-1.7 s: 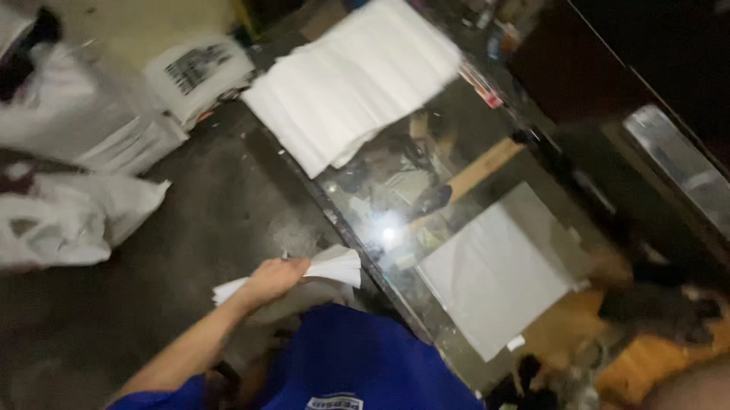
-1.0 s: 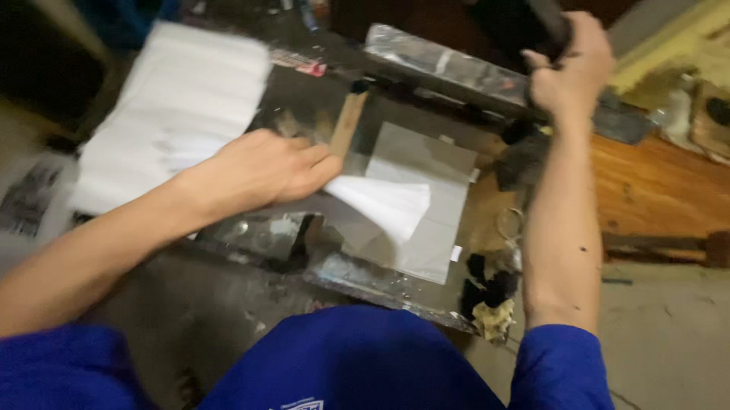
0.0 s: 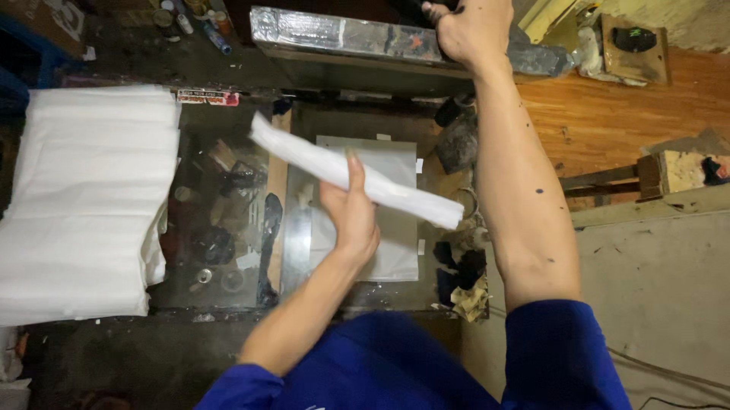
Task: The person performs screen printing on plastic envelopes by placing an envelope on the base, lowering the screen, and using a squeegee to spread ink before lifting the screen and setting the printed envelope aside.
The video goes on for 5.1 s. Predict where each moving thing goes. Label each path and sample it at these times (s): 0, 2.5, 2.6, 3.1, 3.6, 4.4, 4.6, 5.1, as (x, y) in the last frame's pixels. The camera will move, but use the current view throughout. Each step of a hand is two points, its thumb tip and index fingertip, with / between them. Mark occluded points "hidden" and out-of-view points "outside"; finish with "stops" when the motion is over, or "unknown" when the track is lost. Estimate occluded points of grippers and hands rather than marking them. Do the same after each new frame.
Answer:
hinged screen printing frame: (365, 55) hidden (371, 105) (361, 178) (361, 175) (359, 175) (353, 171) (344, 110)
ink-stained squeegee: (439, 6) hidden (429, 63) (382, 158) (374, 193) (370, 124) (365, 176) (420, 73)
bundle of white plastic envelopes: (356, 177) (370, 202) (367, 208) (335, 220) stops
left hand: (353, 160)/(346, 157) (318, 256)/(310, 258) (316, 257)/(307, 258) (318, 271)/(303, 254) (315, 274)/(300, 254) (312, 260)/(288, 253) (310, 263)/(290, 258) (328, 237)/(313, 217)

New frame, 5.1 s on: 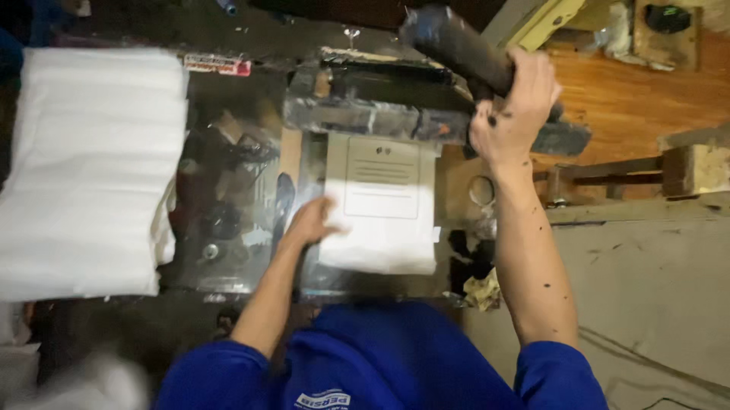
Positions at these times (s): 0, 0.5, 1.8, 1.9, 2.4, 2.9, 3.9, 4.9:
hinged screen printing frame: (388, 100) (390, 16) (377, 149) (377, 153) (378, 154) (377, 150) (379, 141) (394, 33)
ink-stained squeegee: (479, 63) outside (404, 198) (407, 158) (391, 143) (388, 221) (416, 178) outside
translucent plastic envelope: (380, 199) (380, 165) (171, 269) (171, 269) hidden hidden hidden hidden
translucent plastic envelope: hidden hidden hidden hidden hidden hidden (370, 248) (372, 188)
left hand: (348, 227)/(333, 205) (319, 220)/(318, 210) (338, 242)/(315, 222) (334, 248)/(314, 235) (331, 254)/(311, 236) (322, 251)/(296, 240) (333, 223)/(314, 203) (320, 216)/(305, 216)
right hand: (490, 108)/(505, 55) outside (415, 206)/(413, 181) (407, 167)/(405, 143) (388, 161)/(387, 135) (391, 224)/(383, 203) (430, 206)/(434, 179) outside

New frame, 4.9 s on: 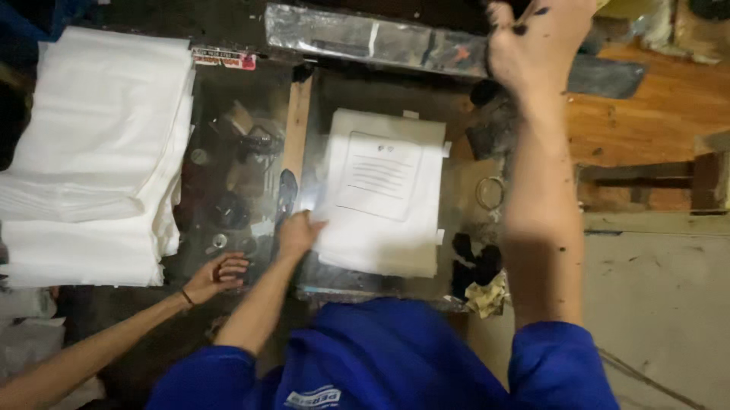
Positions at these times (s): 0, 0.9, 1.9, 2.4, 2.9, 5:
hinged screen printing frame: (399, 48) (381, 161) (383, 161) (387, 77) (398, 43) (387, 66)
ink-stained squeegee: (519, 9) (392, 227) (402, 234) (491, 37) (524, 3) hidden
translucent plastic envelope: (380, 194) (171, 385) hidden hidden hidden hidden
translucent plastic envelope: hidden hidden hidden (377, 186) (254, 187) (245, 136)
left hand: (325, 222)/(311, 220) (320, 256)/(302, 254) (315, 251)/(306, 247) (349, 233)/(343, 231) (184, 215)/(175, 204) (337, 226)/(328, 219)
right hand: (506, 1)/(533, 18) (385, 241)/(388, 208) (400, 249)/(399, 224) (489, 71)/outside outside/(542, 6) (499, 62)/(510, 78)

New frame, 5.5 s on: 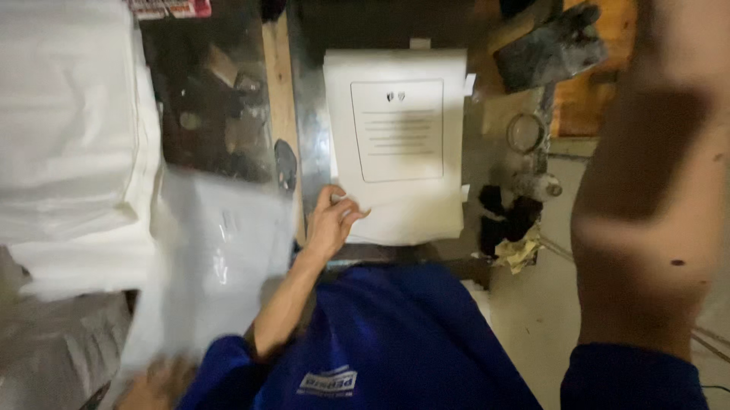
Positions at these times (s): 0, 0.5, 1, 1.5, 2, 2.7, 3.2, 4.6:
hinged screen printing frame: (382, 84) (385, 132) (380, 128) (383, 118) (374, 132) (343, 23) (354, 178) (372, 136)
ink-stained squeegee: hidden (542, 100) (405, 194) (392, 30) (402, 224) outside (434, 167) (403, 224)
translucent plastic envelope: (397, 146) (246, 201) (219, 354) hidden hidden hidden hidden hidden
translucent plastic envelope: hidden (384, 249) hidden hidden hidden (374, 172) (196, 241) (196, 241)
left hand: (362, 212)/(357, 214) (198, 262)/(178, 237) (306, 239)/(315, 235) (299, 240)/(305, 243) (308, 254)/(302, 254) (331, 214)/(320, 215) (269, 255)/(247, 230) (310, 254)/(305, 253)

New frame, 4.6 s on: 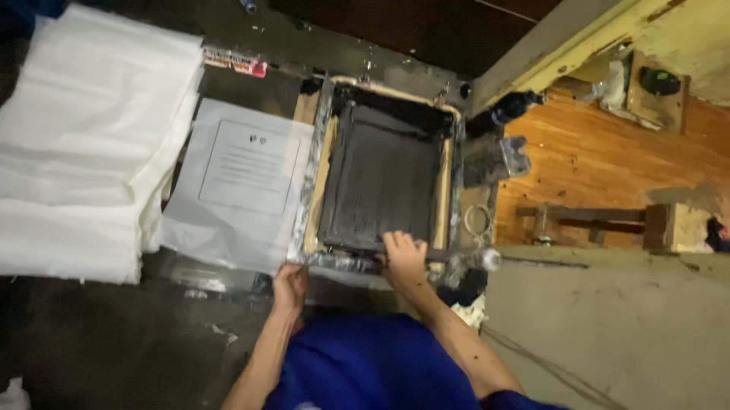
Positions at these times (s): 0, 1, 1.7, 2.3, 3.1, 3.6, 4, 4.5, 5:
hinged screen printing frame: (380, 177) (436, 36) (393, 167) (381, 170) (388, 165) (428, 87) (426, 61) (387, 177) (380, 168)
ink-stained squeegee: (394, 248) (559, 20) (434, 185) (387, 210) (397, 239) (514, 61) (549, 54) (403, 220) (393, 176)
translucent plastic envelope: hidden (410, 167) (186, 267) (186, 267) hidden hidden hidden hidden hidden
translucent plastic envelope: hidden hidden (368, 259) hidden hidden (380, 202) (294, 198) (239, 178) (239, 178)
left hand: (299, 267)/(295, 265) (333, 242)/(330, 236) (288, 263)/(277, 236) (292, 253)/(294, 261) (301, 257)/(290, 247) (342, 241)/(334, 238) (236, 227)/(229, 221) (292, 260)/(297, 264) (288, 260)/(284, 263)
right hand: (378, 258)/(387, 242) outside/(554, 17) (435, 202)/(447, 177) (391, 216)/(390, 192) (398, 250)/(401, 224) (497, 77)/(524, 33) (536, 34)/(557, 50) (395, 238)/(395, 211) (387, 189)/(390, 169)

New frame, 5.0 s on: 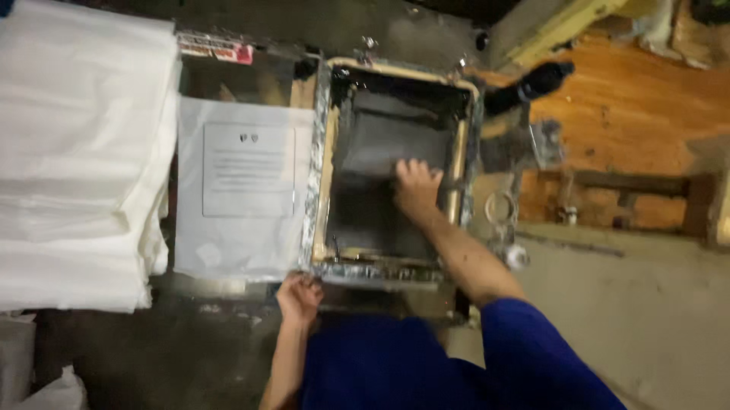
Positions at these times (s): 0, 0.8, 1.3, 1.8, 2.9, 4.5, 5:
hinged screen printing frame: (390, 171) (405, 191) (440, 85) (450, 73) (388, 171) hidden (392, 191)
ink-stained squeegee: (405, 179) (440, 241) (608, 46) (616, 39) (407, 98) hidden (408, 233)
translucent plastic envelope: (429, 231) (429, 231) (397, 206) (281, 221) hidden hidden hidden
translucent plastic envelope: hidden hidden hidden (417, 235) hidden (243, 219) (231, 234)
left hand: (301, 279)/(298, 282) (327, 274)/(299, 272) (358, 251)/(348, 246) (210, 262)/(200, 235) (297, 268)/(296, 275) (182, 280)/(179, 250) (295, 280)/(300, 286)
right hand: (400, 193)/(402, 172) (439, 262)/(445, 232) (567, 58)/outside (538, 27)/outside (405, 114)/(406, 92) unknown

